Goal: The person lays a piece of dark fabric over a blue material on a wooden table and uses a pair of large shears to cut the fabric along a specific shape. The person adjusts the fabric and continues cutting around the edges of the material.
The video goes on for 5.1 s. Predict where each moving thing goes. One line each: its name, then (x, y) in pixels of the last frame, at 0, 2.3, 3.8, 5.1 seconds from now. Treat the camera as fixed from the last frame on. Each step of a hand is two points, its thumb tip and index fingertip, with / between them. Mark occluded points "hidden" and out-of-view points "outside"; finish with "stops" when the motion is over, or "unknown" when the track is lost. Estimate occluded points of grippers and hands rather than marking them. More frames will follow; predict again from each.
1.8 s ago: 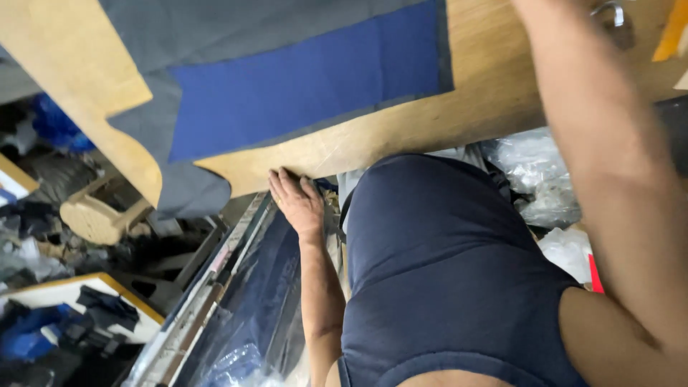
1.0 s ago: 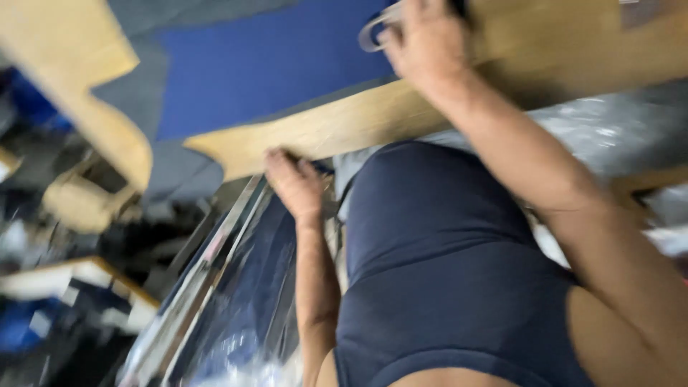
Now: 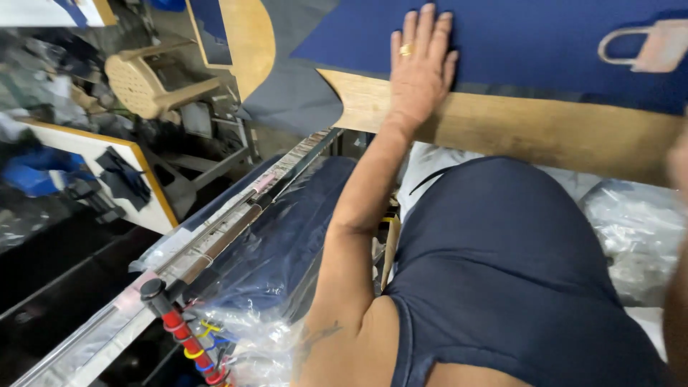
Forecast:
large metal shears: hidden outside (338, 105) (353, 109)
left hand: (453, 55)/(445, 17) (509, 142)/(509, 130) (360, 147)/(364, 156) (366, 150)/(359, 157)
right hand: (661, 123)/(658, 112) outside (330, 47)/(295, 32) (334, 45)/(299, 30)

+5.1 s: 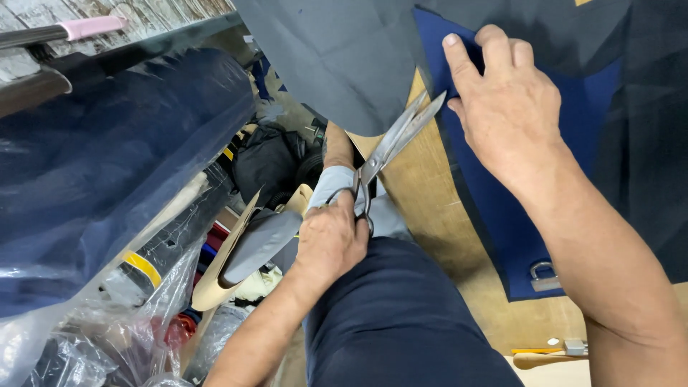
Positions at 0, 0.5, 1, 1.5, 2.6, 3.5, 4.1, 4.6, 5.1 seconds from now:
large metal shears: (382, 156) (404, 158) (396, 164) (386, 172) (396, 154) (443, 152) (446, 137) (426, 39) (437, 72)
rounded dark fabric offcut: (333, 59) (333, 59) (333, 59) (333, 59) (333, 59) (333, 59) (333, 59) (333, 59) (324, 36)
left hand: (363, 219)/(346, 214) (392, 233)/(381, 231) (382, 236)/(394, 214) (364, 240)/(357, 237) (379, 223)/(379, 227) (464, 211)/(466, 195) (466, 197)/(471, 181) (465, 191)/(476, 186) (472, 167)/(482, 164)
right hand: (456, 104)/(455, 38) (459, 104)/(459, 36) (432, 102)/(472, 77) (445, 100)/(467, 77) (453, 103)/(464, 36) (463, 88)/(465, 33) (467, 82)/(465, 32) (372, 109)/(358, 74) (374, 107)/(354, 73)

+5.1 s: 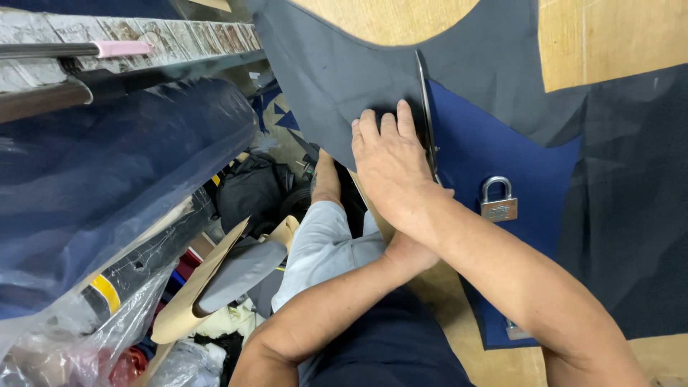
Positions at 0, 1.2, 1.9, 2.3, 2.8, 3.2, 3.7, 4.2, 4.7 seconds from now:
large metal shears: (429, 129) (347, 203) (315, 95) outside outside outside outside (386, 6) (389, 9)
rounded dark fabric offcut: (339, 88) hidden hidden hidden hidden outside stops
left hand: (456, 212)/(463, 210) (346, 262)/(336, 263) (270, 160)/(265, 146) outside outside outside outside outside outside

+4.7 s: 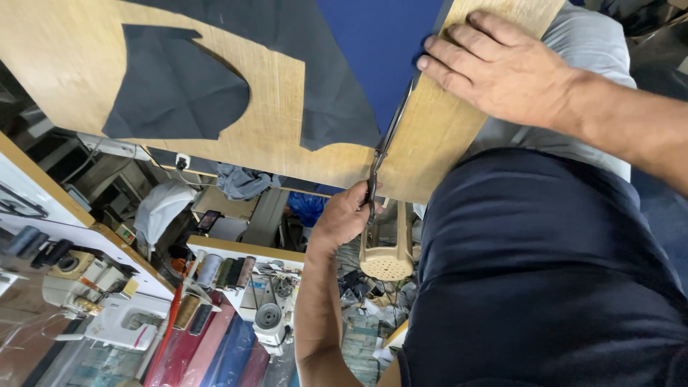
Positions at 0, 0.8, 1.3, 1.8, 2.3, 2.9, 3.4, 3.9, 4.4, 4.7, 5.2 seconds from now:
large metal shears: (383, 148) (384, 189) (394, 165) (384, 153) (385, 149) (390, 137) (396, 127) (401, 117) (408, 98) (410, 98) (418, 79)
left hand: (371, 204)/(383, 187) (380, 241)/(392, 223) (401, 213)/(402, 193) (374, 205)/(385, 187) (374, 203)/(385, 185) (378, 192)/(390, 173) (380, 184)/(394, 165) (385, 175)/(401, 155) (399, 160)/(410, 141) (401, 154)/(412, 139) (404, 143)/(420, 123)
right hand: (451, 59)/(421, 57) (442, 75)/(422, 68) (442, 72)/(418, 67) (439, 71)/(418, 68) (457, 59)/(434, 54) (471, 60)/(444, 53) (474, 59)/(447, 49) (480, 41)/(453, 32) (492, 7)/outside outside outside

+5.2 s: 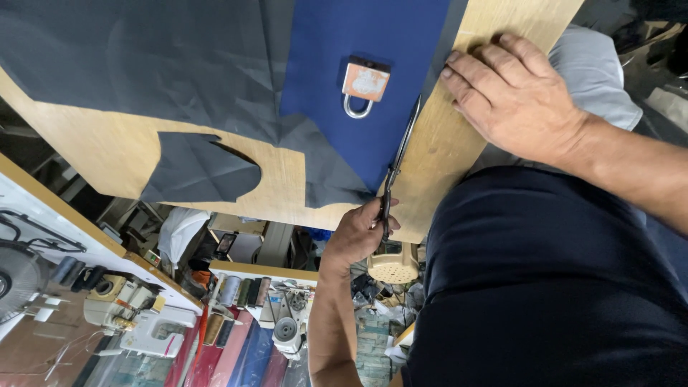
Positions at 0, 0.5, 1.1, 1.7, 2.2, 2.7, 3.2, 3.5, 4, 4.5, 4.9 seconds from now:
large metal shears: (396, 169) (400, 158) (409, 137) (417, 123) (423, 107) (428, 91) (432, 69) (433, 57) (443, 31) outside outside
left hand: (386, 223)/(400, 202) (393, 212)/(404, 192) (394, 197)/(412, 174) (407, 182)/(422, 164) (416, 168)/(431, 148) (417, 157)/(437, 134) (433, 136)/(441, 117) (435, 129)/(443, 106) (434, 108)/(455, 88) (447, 73)/(462, 59) (453, 52)/(471, 29)
right hand: (452, 89)/(446, 72) (449, 72)/(448, 59) (464, 62)/(461, 34) (470, 53)/(467, 20) (480, 20)/outside outside outside outside outside outside outside

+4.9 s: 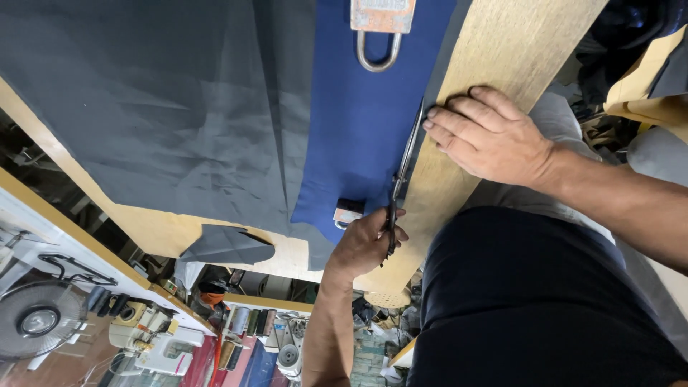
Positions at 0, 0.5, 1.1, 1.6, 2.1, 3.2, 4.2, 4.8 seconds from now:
large metal shears: (399, 181) (403, 167) (407, 148) (409, 133) (414, 115) (426, 85) (448, 44) (415, 231)
thin dark fabric strip: (406, 188) (406, 188) (406, 188) (406, 188) (406, 188) (406, 188) (406, 188) (434, 143)
left hand: (395, 230)/(407, 213) (402, 222)/(413, 205) (407, 205)/(416, 188) (409, 187)/(418, 173) (413, 176)/(419, 161) (420, 150)/(430, 133) (445, 137)/(440, 133) (430, 282)/(422, 270)
right hand: (435, 143)/(425, 123) (433, 136)/(429, 120) (431, 131)/(427, 116) (440, 126)/(425, 111) (446, 122)/(428, 109) (449, 125)/(436, 115) (452, 136)/(449, 129) (498, 123)/(489, 132)

